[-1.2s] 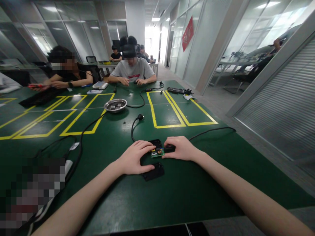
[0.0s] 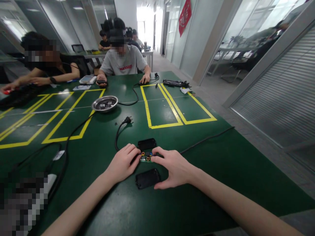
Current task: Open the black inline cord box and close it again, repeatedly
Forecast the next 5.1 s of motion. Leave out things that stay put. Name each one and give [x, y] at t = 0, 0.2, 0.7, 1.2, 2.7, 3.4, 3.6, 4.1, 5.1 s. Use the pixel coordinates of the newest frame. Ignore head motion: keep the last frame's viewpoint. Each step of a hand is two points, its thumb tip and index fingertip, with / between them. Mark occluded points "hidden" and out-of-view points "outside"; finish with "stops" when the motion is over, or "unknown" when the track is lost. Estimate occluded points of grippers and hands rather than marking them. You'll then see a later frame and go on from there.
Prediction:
black cord box base: [148, 178] [145, 177] [144, 174] [147, 167] stops
left hand: [140, 155]/[140, 157] [140, 155]/[141, 157] [140, 154]/[139, 156] [139, 153]/[139, 154] [137, 156]/[139, 152] [138, 162]/[141, 152] [138, 162]/[141, 152] [138, 161]/[141, 151] [137, 157]/[139, 152]
right hand: [153, 187]/[149, 160] [154, 177]/[153, 167] [154, 174]/[154, 169] [153, 174]/[154, 164] [151, 161]/[150, 150] [152, 162]/[151, 150] [152, 162]/[151, 150] [154, 164]/[150, 148] [155, 162]/[149, 143]

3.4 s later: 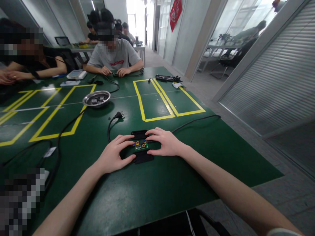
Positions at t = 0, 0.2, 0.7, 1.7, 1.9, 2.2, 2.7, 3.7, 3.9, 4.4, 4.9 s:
black power cord with inline circuit board: [141, 146] [141, 146] [141, 145] [141, 145] [141, 145] [141, 145] [141, 145] [141, 144] [143, 151] [142, 155] [143, 159]
left hand: [134, 154]/[136, 145] [133, 154]/[136, 145] [134, 154]/[136, 144] [132, 149]/[134, 145] [132, 149]/[134, 145] [131, 147]/[134, 141] [135, 155]/[135, 141] [127, 147]/[129, 146] [127, 151]/[130, 152] [128, 159]/[129, 160] [129, 161]/[130, 162]
right hand: [147, 153]/[145, 142] [147, 154]/[145, 142] [149, 155]/[145, 140] [149, 153]/[144, 136] [149, 153]/[143, 136] [149, 154]/[143, 137] [149, 155]/[143, 137] [153, 139]/[148, 141] [154, 144]/[151, 147] [152, 151]/[152, 154] [153, 155]/[154, 158]

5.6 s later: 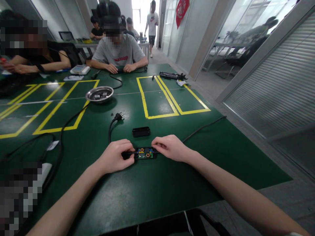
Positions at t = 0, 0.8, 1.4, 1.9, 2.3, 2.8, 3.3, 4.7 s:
black cord box lid: [141, 132] [141, 132] [141, 131] [144, 138] [144, 144] [144, 148] [144, 147] [141, 150]
left hand: [132, 154]/[131, 158] [134, 148]/[132, 155] [134, 140]/[133, 138] [139, 156]/[140, 132] [139, 155]/[141, 143] [139, 154]/[140, 147] [143, 153]/[142, 144] [144, 153]/[142, 156]
right hand: [154, 147]/[153, 149] [152, 142]/[149, 143] [152, 137]/[146, 128] [152, 139]/[148, 137] [154, 145]/[149, 144] [152, 153]/[149, 146] [150, 152]/[145, 144] [149, 158]/[141, 151]

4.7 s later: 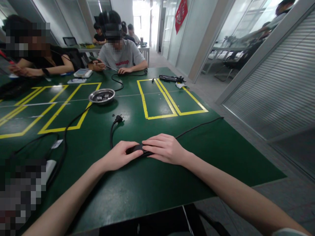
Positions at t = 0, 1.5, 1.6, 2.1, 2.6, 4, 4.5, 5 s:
black power cord with inline circuit board: [142, 150] [157, 132] [168, 117] [197, 110] [203, 106] [198, 112] [201, 110] [162, 128]
black cord box lid: [141, 148] [157, 131] [168, 115] [197, 108] [203, 105] [192, 111] [191, 111] [157, 125]
black cord box base: [142, 153] [157, 135] [168, 119] [196, 112] [201, 109] [196, 116] [196, 115] [156, 132]
left hand: [144, 151]/[142, 155] [140, 145]/[145, 131] [140, 146]/[146, 133] [143, 152]/[147, 148] [142, 152]/[146, 148] [142, 151]/[146, 148] [144, 150]/[147, 149] [145, 150]/[149, 142]
right hand: [148, 157]/[142, 150] [158, 136]/[153, 124] [167, 122]/[165, 111] [192, 111]/[196, 105] [197, 109]/[203, 103] [202, 107]/[205, 105] [194, 112]/[198, 109] [161, 134]/[161, 126]

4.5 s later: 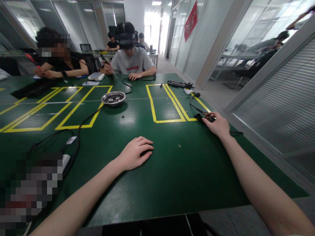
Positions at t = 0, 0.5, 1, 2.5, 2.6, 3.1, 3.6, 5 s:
black power cord with inline circuit board: [209, 117] [169, 132] [154, 154] [148, 148] [148, 147] [149, 147] [149, 146] [151, 157]
black cord box lid: [199, 117] [164, 129] [152, 147] [148, 132] stops
black cord box base: [204, 121] [163, 136] [153, 165] [150, 168] [150, 167] [150, 163] stops
left hand: [151, 152]/[154, 152] [153, 152]/[157, 145] [155, 164]/[157, 149] [143, 150]/[141, 149] [143, 150]/[142, 148] [143, 149]/[141, 149] [144, 149]/[142, 148] [144, 149]/[134, 159]
right hand: [202, 118]/[206, 116] [167, 138]/[168, 130] [157, 156]/[152, 149] [151, 161]/[146, 141] [151, 164]/[147, 140] [152, 158]/[146, 141] [154, 155]/[148, 141] [162, 153]/[163, 154]

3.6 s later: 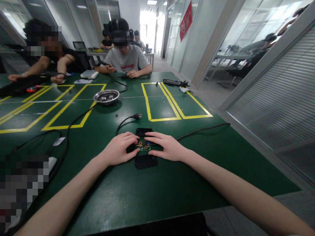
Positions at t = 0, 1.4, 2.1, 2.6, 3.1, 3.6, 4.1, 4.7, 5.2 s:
black power cord with inline circuit board: [144, 146] [146, 157] [144, 155] [144, 154] [143, 149] stops
black cord box lid: [144, 132] [144, 132] [144, 132] [144, 132] [142, 132] [142, 141] [144, 145] stops
black cord box base: [146, 161] [147, 163] [145, 158] [144, 157] [144, 152] stops
left hand: [138, 149]/[136, 148] [138, 150]/[128, 160] [136, 145]/[126, 155] [137, 145]/[132, 151] [136, 137]/[138, 128] [141, 154]/[142, 137] [141, 152]/[143, 144] [141, 153]/[139, 146] [144, 152]/[144, 146]
right hand: [148, 155]/[142, 140] [157, 152]/[158, 154] [154, 150]/[157, 152] [153, 148]/[160, 153] [152, 143]/[146, 133] [155, 143]/[150, 144] [151, 153]/[149, 147] [149, 157]/[145, 149] [147, 153]/[143, 144]

